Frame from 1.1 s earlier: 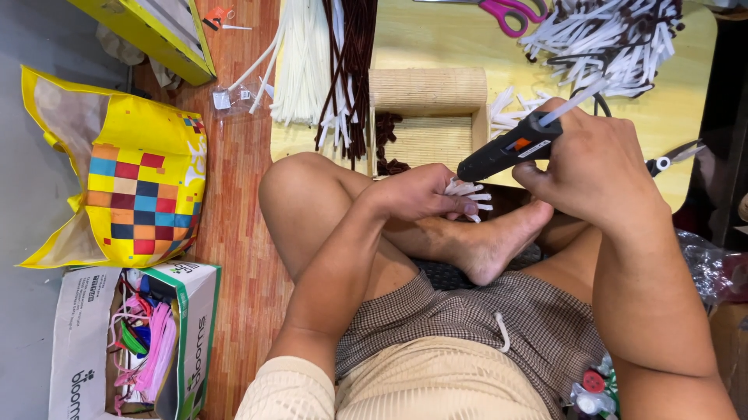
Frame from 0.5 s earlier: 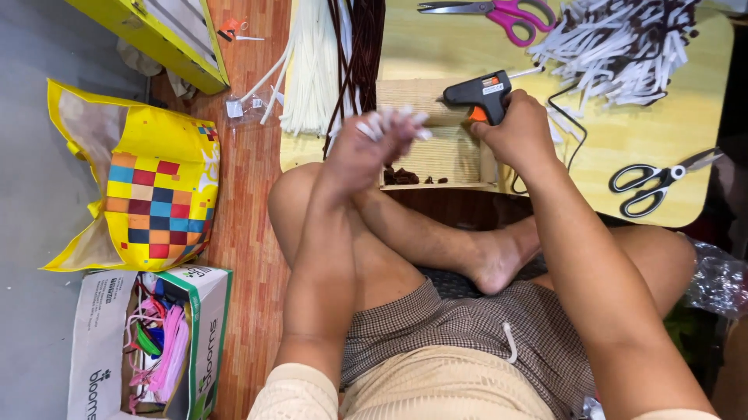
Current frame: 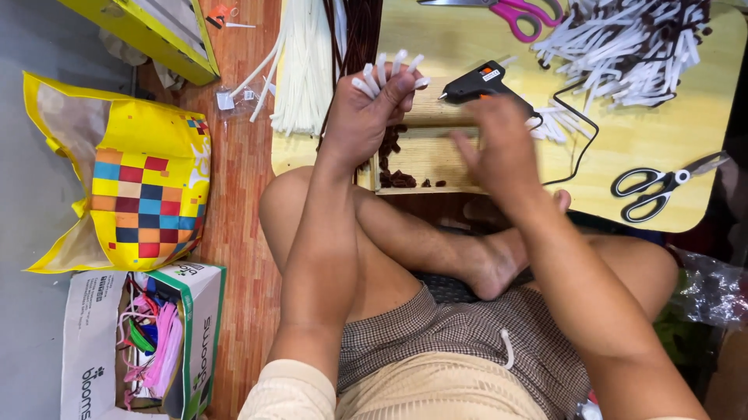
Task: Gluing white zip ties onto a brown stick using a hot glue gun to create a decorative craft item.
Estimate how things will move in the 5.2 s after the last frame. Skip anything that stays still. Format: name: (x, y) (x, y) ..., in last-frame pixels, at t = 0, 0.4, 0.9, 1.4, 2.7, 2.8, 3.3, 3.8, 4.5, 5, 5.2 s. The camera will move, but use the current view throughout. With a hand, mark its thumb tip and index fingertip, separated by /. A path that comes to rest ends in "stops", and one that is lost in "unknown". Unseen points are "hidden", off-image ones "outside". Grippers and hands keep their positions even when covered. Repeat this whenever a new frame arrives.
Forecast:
bunch of short white pipe cleaners: (388, 76) (364, 88) (405, 114) (411, 121) (370, 107) (369, 106) (403, 121) (429, 134) (427, 135) (376, 115) (376, 116)
small brown pipe cleaner piece: hidden hidden (466, 137) (456, 127) (413, 102) (413, 100) (444, 123) (465, 139) (463, 140) (420, 111) (417, 112)
small brown pipe cleaner piece: hidden hidden hidden hidden hidden hidden hidden (467, 126) (459, 124) (411, 94) (410, 95)
left hand: (410, 78)/(422, 85) (383, 88)/(397, 94) (421, 113)/(434, 120) (430, 118)/(438, 135) (391, 108)/(402, 112) (390, 103)/(402, 111) (423, 119)/(430, 138) (449, 137)/(445, 154) (446, 138)/(439, 155) (398, 116)/(407, 116) (397, 115)/(401, 132)
right hand: (454, 134)/(464, 108) (391, 158)/(397, 158) (471, 138)/(478, 127) (471, 122)/(465, 119) (400, 154)/(400, 155) (401, 153)/(398, 154) (477, 145)/(480, 131) (466, 119)/(471, 108) (461, 113)/(472, 106) (398, 152)/(401, 149) (399, 147)/(397, 141)

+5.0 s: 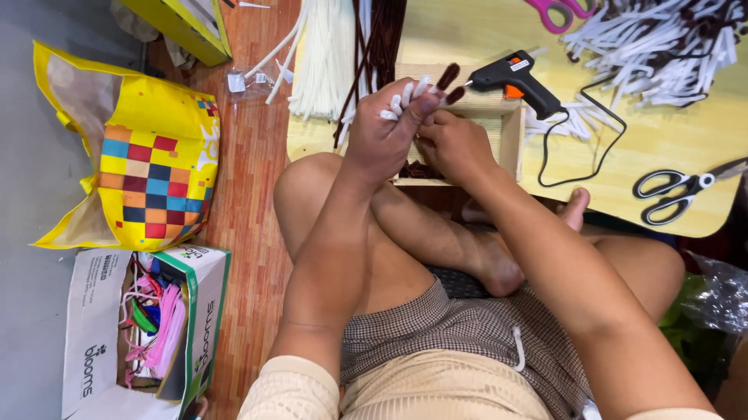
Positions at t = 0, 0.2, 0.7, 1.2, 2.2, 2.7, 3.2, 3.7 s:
bunch of short white pipe cleaners: (409, 97) (409, 98) (454, 116) (463, 120) (469, 125) (474, 130) (472, 134) (458, 126)
small brown pipe cleaner piece: (456, 94) (453, 95) (494, 119) (502, 126) (506, 131) (507, 138) (507, 140) (498, 130)
small brown pipe cleaner piece: (448, 76) (447, 76) (495, 101) (503, 108) (509, 113) (504, 126) (503, 120) (502, 115)
small brown pipe cleaner piece: hidden hidden (550, 111) (578, 109) (547, 115) (507, 114) (495, 125) (488, 108)
left hand: (433, 98)/(440, 99) (433, 97)/(433, 116) (475, 119)/(470, 132) (484, 125)/(472, 140) (488, 130)/(480, 142) (488, 139)/(497, 129) (492, 139)/(501, 124) (480, 133)/(480, 138)
right hand: (419, 140)/(421, 138) (419, 135)/(417, 129) (574, 90)/(587, 85) (590, 107)/(604, 85) (566, 95)/(563, 105) (509, 114)/(509, 108) (496, 117)/(501, 114) (550, 59)/(583, 12)

